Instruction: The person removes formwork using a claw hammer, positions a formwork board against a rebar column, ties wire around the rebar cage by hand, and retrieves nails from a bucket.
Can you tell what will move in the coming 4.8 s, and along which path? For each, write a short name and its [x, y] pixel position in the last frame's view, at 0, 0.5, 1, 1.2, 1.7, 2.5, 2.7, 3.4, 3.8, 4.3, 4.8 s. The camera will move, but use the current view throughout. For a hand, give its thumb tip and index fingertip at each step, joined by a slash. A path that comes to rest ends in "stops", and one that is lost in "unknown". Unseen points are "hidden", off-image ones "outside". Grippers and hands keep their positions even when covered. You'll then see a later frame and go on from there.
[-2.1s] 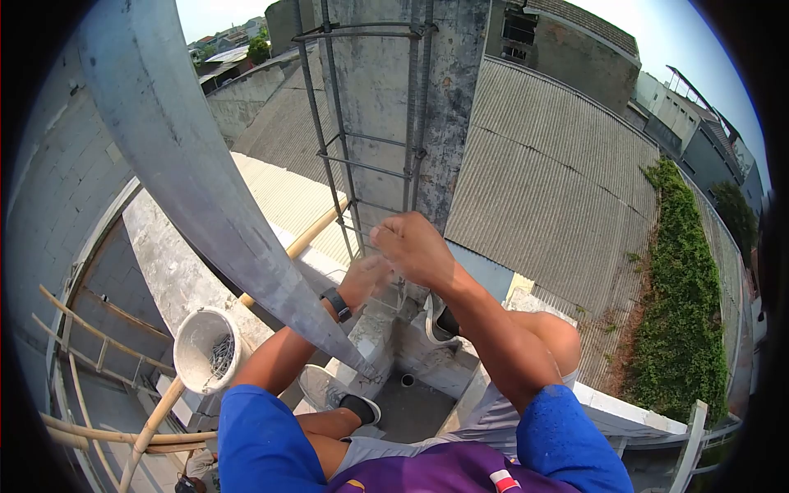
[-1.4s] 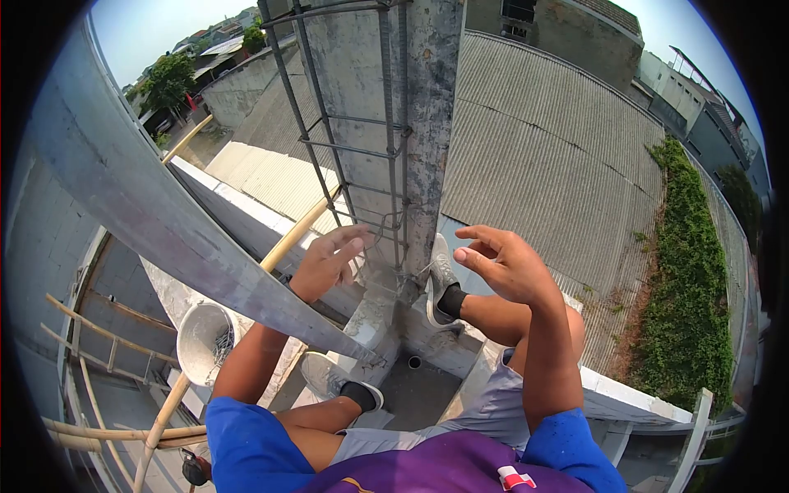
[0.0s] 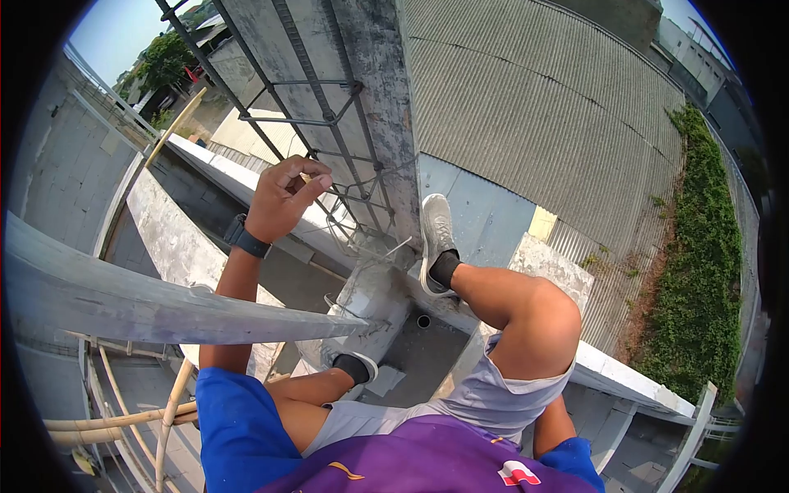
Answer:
metal claw hammer: hidden hidden hidden hidden hidden [408, 325] [379, 360] [308, 428] [243, 453] [241, 419] [189, 397]
left hand: [325, 179]/[324, 178] [318, 186]/[317, 183] [251, 208]/[252, 204] [222, 268]/[224, 261] [270, 406]/[272, 402] [366, 464]/[366, 470] [365, 464]/[363, 469] [365, 473]/[362, 472] stops
right hand: [498, 300]/[509, 311] [476, 287]/[494, 311] [463, 292]/[487, 314] [468, 301]/[489, 315] [540, 298]/[544, 302] [417, 343]/[421, 316] [384, 380]/[387, 357] [300, 436]/[306, 427] [230, 461]/[233, 435] [232, 433]/[231, 407] [182, 409]/[179, 389]

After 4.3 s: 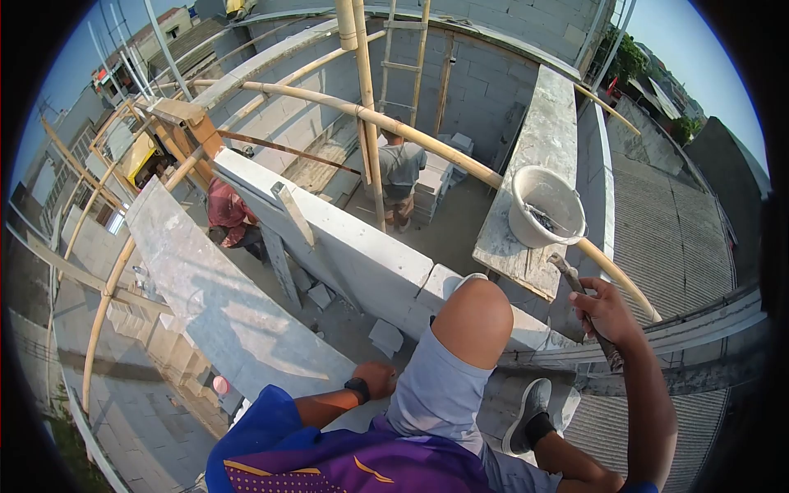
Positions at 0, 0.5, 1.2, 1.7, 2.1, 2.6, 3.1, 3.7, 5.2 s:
metal claw hammer: [587, 309] [600, 248] [554, 210] [541, 213] [544, 214] [543, 213] [539, 211] [542, 194] [543, 194]
left hand: [397, 382]/[390, 376] [392, 381]/[388, 375] [390, 381]/[384, 373] [393, 380]/[385, 373] [385, 373]/[370, 355] [351, 400]/[309, 389] [337, 394]/[307, 386] [329, 329]/[310, 327] [321, 328]/[311, 326]
right hand: [573, 297]/[576, 287] [597, 240]/[595, 228] [559, 195]/[556, 197] [552, 199]/[552, 216] [547, 229]/[558, 210] [544, 225]/[555, 202] [537, 223]/[550, 204] [535, 179]/[552, 189] [551, 179]/[555, 185]

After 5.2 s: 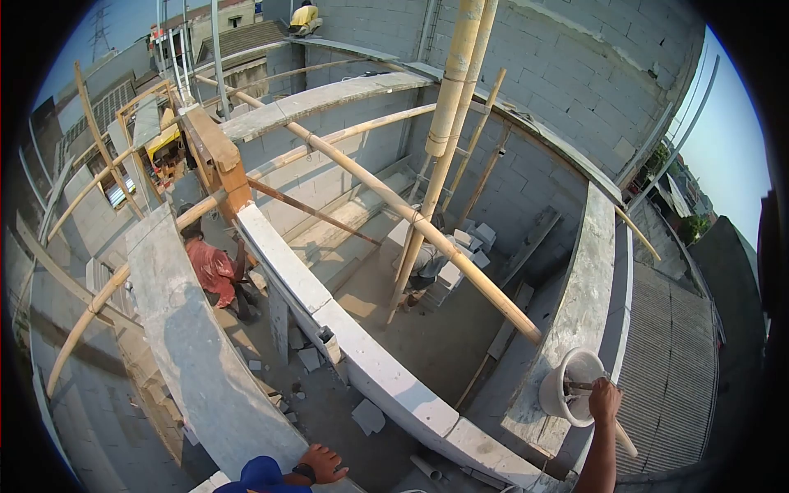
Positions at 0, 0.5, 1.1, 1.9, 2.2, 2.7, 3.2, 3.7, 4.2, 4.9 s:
metal claw hammer: [582, 386] [573, 389] [569, 385] [563, 387] stops
left hand: [347, 470]/[335, 463] [347, 471]/[336, 462] [350, 470]/[336, 458] [583, 485]/[583, 459] outside/[631, 478] outside/[586, 477] [577, 489]/[581, 461] [576, 480]/[579, 451] [575, 479]/[575, 451] [570, 477]/[572, 448]
right hand: [597, 382]/[597, 386] [593, 388]/[595, 387] [590, 397]/[593, 394] [579, 409]/[584, 408] [582, 406]/[584, 407] [581, 411]/[582, 410] [569, 417]/[578, 412] stops

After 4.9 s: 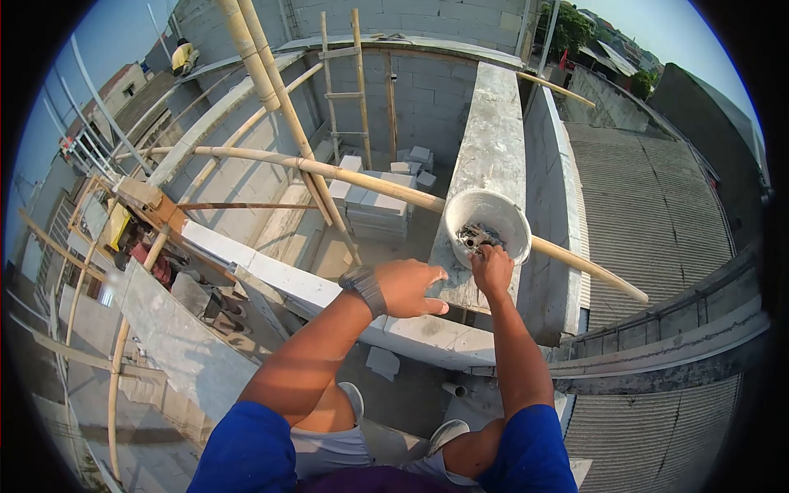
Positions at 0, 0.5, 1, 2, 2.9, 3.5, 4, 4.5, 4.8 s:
left hand: [442, 310]/[439, 277] [436, 308]/[432, 276] [432, 308]/[428, 274] [432, 304]/[428, 269] [434, 304]/[429, 273] [433, 304]/[431, 268] [435, 306]/[431, 270] [428, 306]/[424, 270] [426, 305]/[422, 267]
right hand: [472, 257]/[481, 252] [472, 256]/[481, 253] [472, 257]/[481, 254] [472, 256]/[481, 255] [472, 257]/[482, 253] [471, 254]/[482, 253] [476, 237]/[481, 250] [473, 237]/[480, 250] [469, 242]/[480, 252]

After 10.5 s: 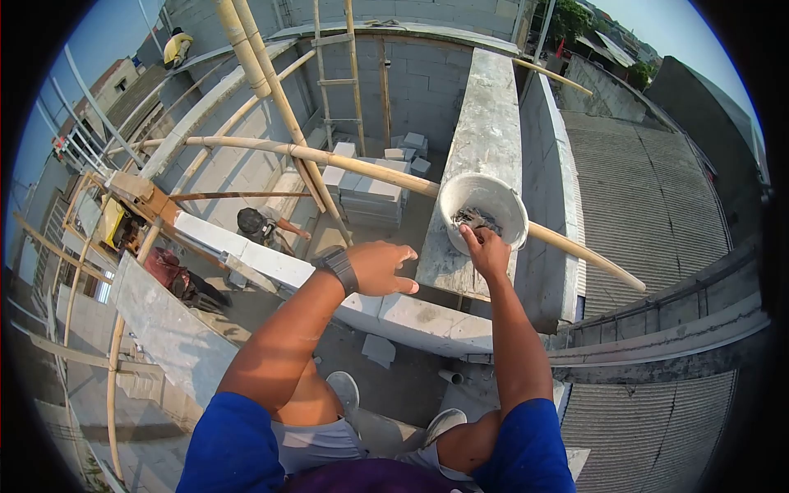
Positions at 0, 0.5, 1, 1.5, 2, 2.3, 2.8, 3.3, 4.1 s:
left hand: [413, 290]/[409, 255] [416, 291]/[410, 258] [416, 288]/[412, 254] [412, 285]/[411, 252] [415, 288]/[413, 256] [420, 291]/[420, 265] [422, 297]/[423, 265] [423, 295]/[419, 263] [416, 289]/[415, 258]

